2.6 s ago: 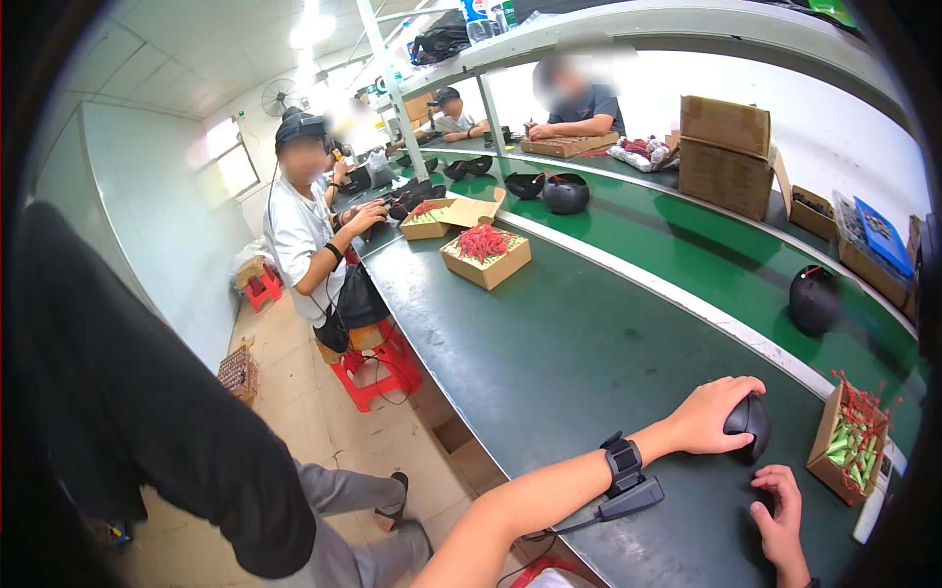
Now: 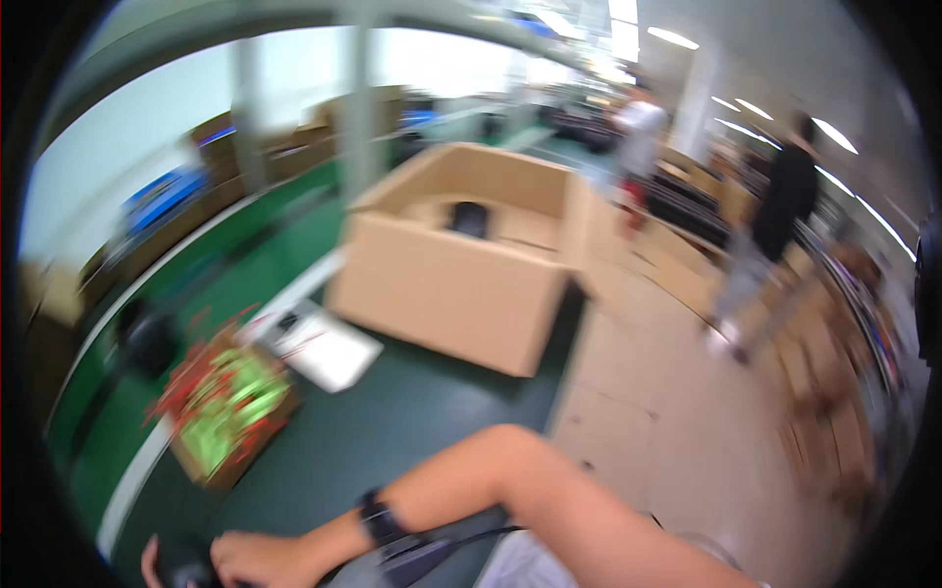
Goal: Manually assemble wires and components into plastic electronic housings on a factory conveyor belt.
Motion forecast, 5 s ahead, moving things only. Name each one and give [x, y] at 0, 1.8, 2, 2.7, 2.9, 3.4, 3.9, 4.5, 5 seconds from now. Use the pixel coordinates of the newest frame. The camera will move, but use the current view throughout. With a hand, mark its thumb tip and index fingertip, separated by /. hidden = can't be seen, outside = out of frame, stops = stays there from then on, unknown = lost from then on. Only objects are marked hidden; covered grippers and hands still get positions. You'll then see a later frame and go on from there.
black plastic half-shell cover: [185, 564] [206, 556] stops
left hand: outside/[156, 551] [218, 561]/[173, 527] [215, 560]/[171, 528] [224, 561]/[177, 527] stops
right hand: outside [293, 567]/[254, 554] [294, 564]/[256, 551] [292, 565]/[256, 553] [292, 565]/[255, 552] [294, 566]/[254, 553] [294, 565]/[257, 553] [294, 567]/[257, 554] [291, 561]/[229, 533]

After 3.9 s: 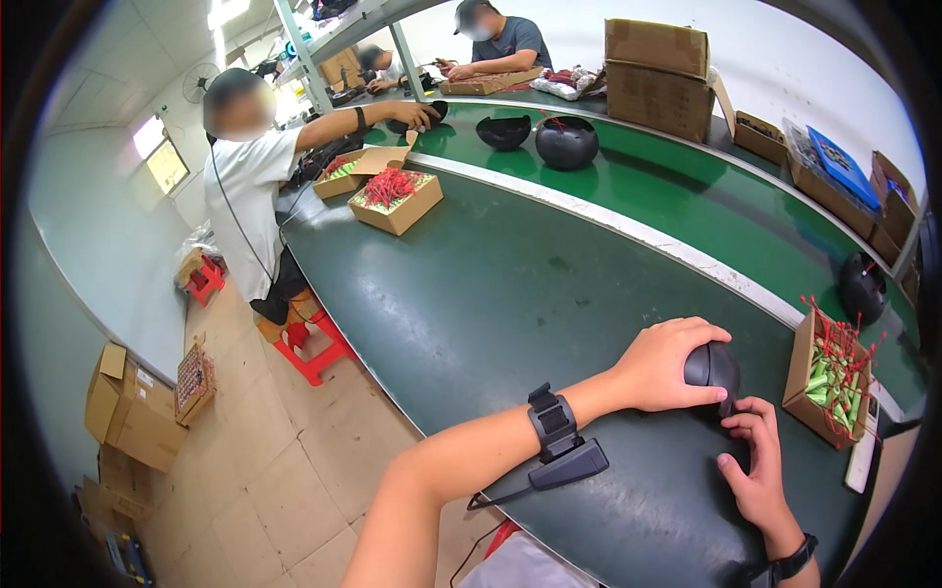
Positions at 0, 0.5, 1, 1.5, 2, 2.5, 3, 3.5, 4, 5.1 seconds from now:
right hand: [723, 464]/[729, 428] [722, 464]/[729, 427] [727, 460]/[741, 398] unknown

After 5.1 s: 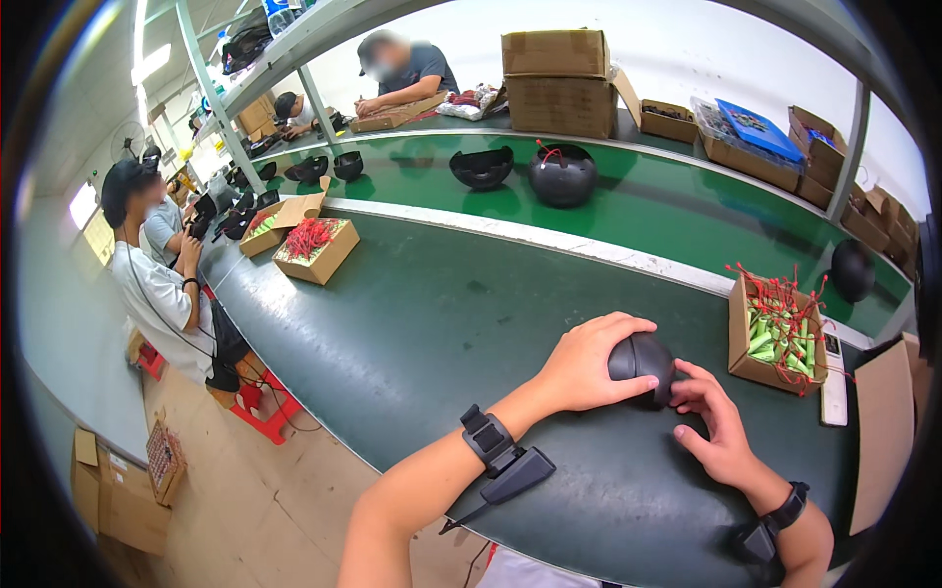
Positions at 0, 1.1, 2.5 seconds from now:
black plastic half-shell cover: [643, 369] [669, 414] [666, 423]
left hand: [650, 382]/[650, 326] [674, 429]/[702, 331] [665, 433]/[684, 375]
right hand: [679, 433]/[679, 397] [684, 439]/[688, 378] [669, 463]/[682, 384]

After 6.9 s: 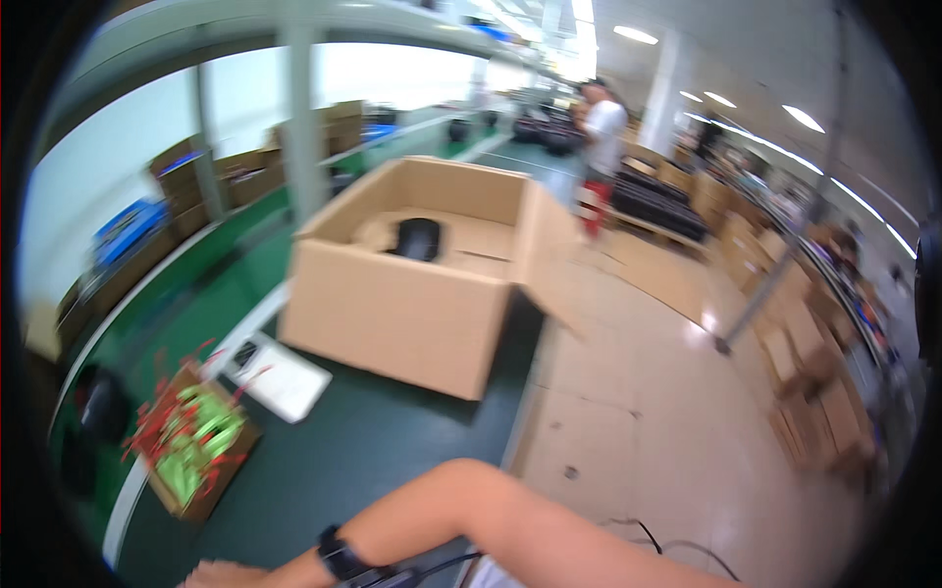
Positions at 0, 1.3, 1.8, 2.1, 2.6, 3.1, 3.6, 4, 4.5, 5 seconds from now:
black plastic half-shell cover: hidden outside outside outside outside outside outside outside [205, 584] [155, 540]
black plastic half-shell: hidden [91, 430] [81, 435] [274, 211] [390, 230] hidden hidden hidden hidden hidden
left hand: outside outside/[208, 565] outside/[207, 572] outside/[204, 584] outside/[203, 585] outside/[181, 558] outside/[182, 552] outside/[179, 560] [221, 587]/[157, 541] unknown
right hand: outside [120, 456]/[98, 426] [97, 452]/[91, 428] [284, 231]/[291, 197] [401, 232]/[432, 213] outside/[182, 584] outside/[194, 550] outside/[189, 555] outside/[177, 566] unknown

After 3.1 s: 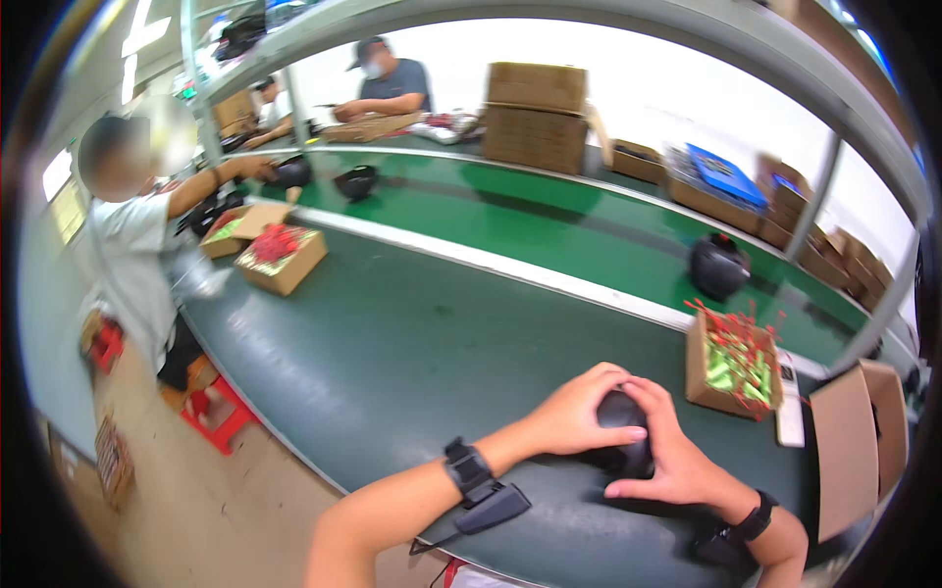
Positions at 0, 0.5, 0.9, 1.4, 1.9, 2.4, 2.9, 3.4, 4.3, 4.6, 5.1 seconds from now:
black plastic half-shell cover: [623, 434] [630, 419] [626, 419] [627, 403] [652, 349] stops
black half-shell with red wires: [355, 182] [355, 182] [355, 182] [355, 182] [355, 182] [378, 188] [390, 196] [522, 292] [638, 439] [633, 444] [611, 481]
left hand: [635, 428]/[633, 374] [635, 431]/[635, 374] [617, 452]/[636, 374] [628, 418]/[627, 345] [528, 336]/[538, 333] [516, 349]/[521, 335] [520, 345]/[527, 337] [488, 298]/[499, 300] [643, 423]/[652, 376] [642, 447]/[658, 413] [628, 474]/[640, 458]
right hand: [611, 487]/[635, 386] [626, 464]/[642, 385] [627, 461]/[640, 382] [629, 434]/[635, 374] [533, 244]/[537, 182] [376, 188]/[384, 175] [401, 206]/[406, 192] [550, 349]/[585, 288] [684, 522]/[701, 470] [675, 504]/[681, 473] [699, 440]/[688, 435]

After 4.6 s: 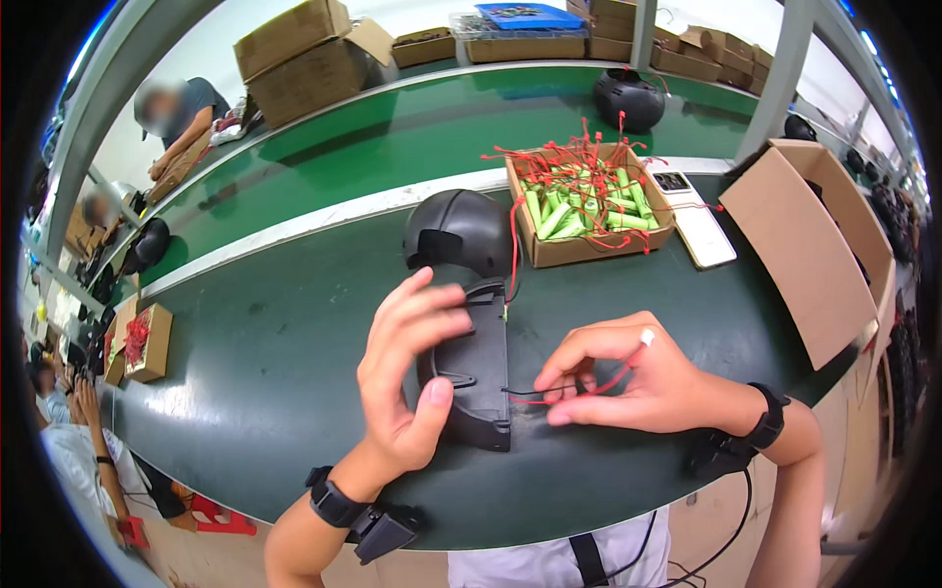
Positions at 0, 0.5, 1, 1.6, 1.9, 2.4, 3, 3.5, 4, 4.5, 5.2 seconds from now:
black plastic half-shell cover: [458, 232] [458, 232] [458, 232] [458, 232] [458, 232] [458, 232] [458, 232] [458, 232] [458, 232] [462, 221] [535, 376]
black half-shell with red wires: [468, 365] [482, 408] [477, 388] [475, 378] [475, 411] [484, 386] [485, 391] [421, 359] [414, 353] [375, 320] [460, 379]
left hand: [457, 377]/[465, 322] [476, 406]/[488, 378] [482, 393]/[504, 371] [479, 396]/[496, 389] [476, 400]/[502, 385] [478, 406]/[513, 361] [469, 407]/[499, 336] [380, 370]/[411, 296] [367, 368]/[399, 289] [340, 319]/[354, 259] [453, 395]/[454, 310]
right hand: [557, 425]/[545, 382] [492, 364]/[476, 359] [472, 301]/[459, 269] [541, 381]/[548, 362] [466, 365]/[485, 339] [538, 346]/[502, 300] [536, 365]/[509, 311] [465, 313]/[432, 264] [461, 214]/[444, 170] [467, 201]/[483, 164] [525, 368]/[498, 278]

